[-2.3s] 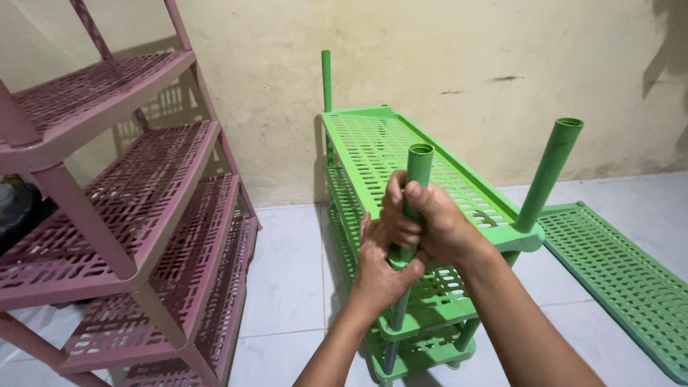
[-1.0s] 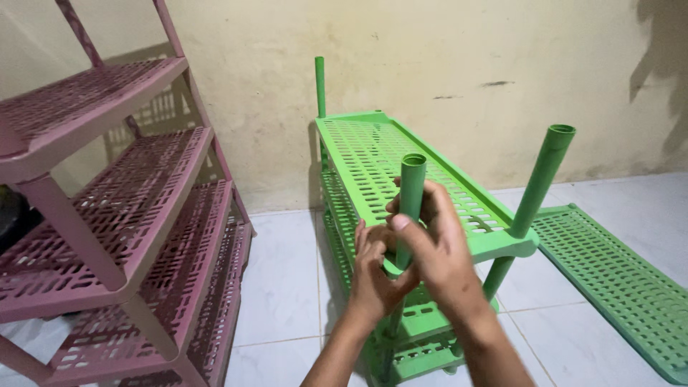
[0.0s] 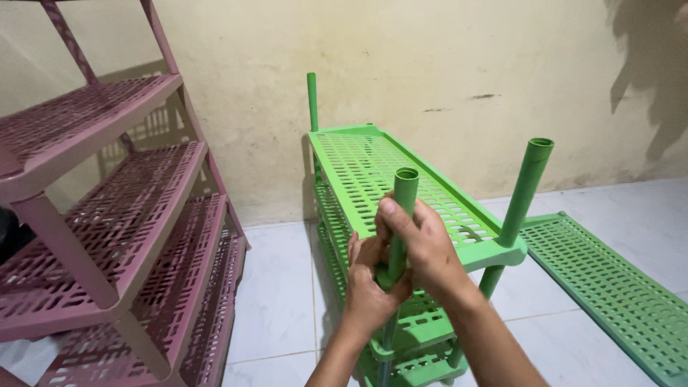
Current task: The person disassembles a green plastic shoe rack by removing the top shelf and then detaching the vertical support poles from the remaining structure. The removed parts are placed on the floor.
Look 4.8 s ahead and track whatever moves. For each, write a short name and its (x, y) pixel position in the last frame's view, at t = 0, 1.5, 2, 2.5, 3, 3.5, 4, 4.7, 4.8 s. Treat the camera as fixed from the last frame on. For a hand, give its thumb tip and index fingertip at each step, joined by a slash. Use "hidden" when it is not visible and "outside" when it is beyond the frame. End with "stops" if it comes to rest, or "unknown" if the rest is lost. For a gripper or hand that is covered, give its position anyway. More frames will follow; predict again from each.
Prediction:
left hand: (412, 275)/(397, 240) (417, 281)/(396, 249) (413, 275)/(399, 248) (417, 280)/(401, 253) (415, 281)/(400, 240) (416, 305)/(416, 233) (413, 301)/(415, 241) (406, 298)/(414, 243) (407, 299)/(415, 250)
right hand: (388, 205)/(383, 224) (374, 217)/(379, 223) (391, 206)/(408, 226) (378, 220)/(383, 211) (390, 206)/(405, 224) (389, 206)/(387, 203) (415, 180)/(415, 211) (382, 208)/(388, 201) (382, 203)/(384, 211)

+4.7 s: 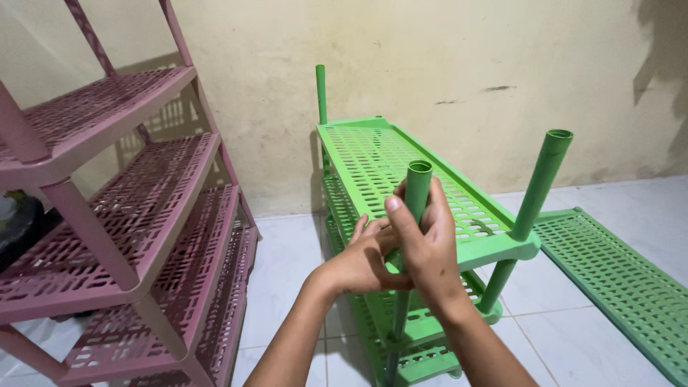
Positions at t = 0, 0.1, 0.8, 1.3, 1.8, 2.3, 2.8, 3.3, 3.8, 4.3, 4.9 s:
left hand: (413, 289)/(422, 236) (415, 290)/(422, 242) (417, 288)/(418, 242) (414, 289)/(420, 252) (411, 287)/(412, 253) (410, 290)/(420, 240) (417, 289)/(415, 247) (410, 289)/(419, 237) (420, 284)/(419, 235) (413, 285)/(418, 226) (420, 284)/(418, 247)
right hand: (392, 198)/(398, 192) (392, 193)/(393, 202) (394, 198)/(392, 205) (395, 192)/(414, 221) (397, 192)/(403, 222) (386, 201)/(390, 219) (411, 193)/(411, 223) (396, 197)/(395, 196) (419, 175)/(418, 210) (387, 205)/(404, 181) (407, 185)/(419, 211)

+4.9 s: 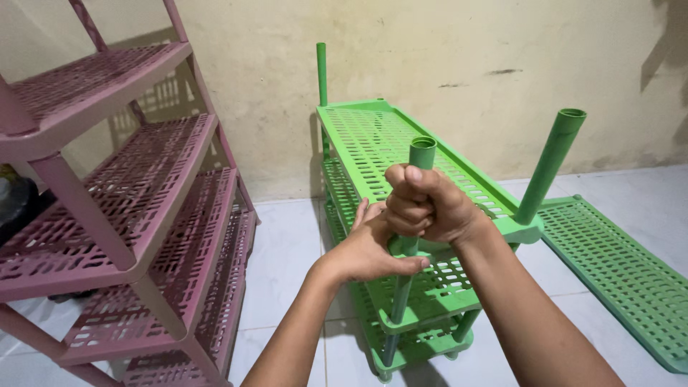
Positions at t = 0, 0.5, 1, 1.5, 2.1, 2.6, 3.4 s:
left hand: (424, 270)/(422, 233) (417, 272)/(419, 207) (423, 271)/(420, 243) (416, 270)/(420, 215) (420, 273)/(413, 253) (417, 274)/(420, 232) (416, 276)/(418, 231)
right hand: (413, 167)/(425, 194) (390, 188)/(402, 180) (408, 179)/(419, 199) (398, 200)/(404, 182) (412, 182)/(424, 208) (403, 192)/(404, 192) (399, 178)/(395, 207)

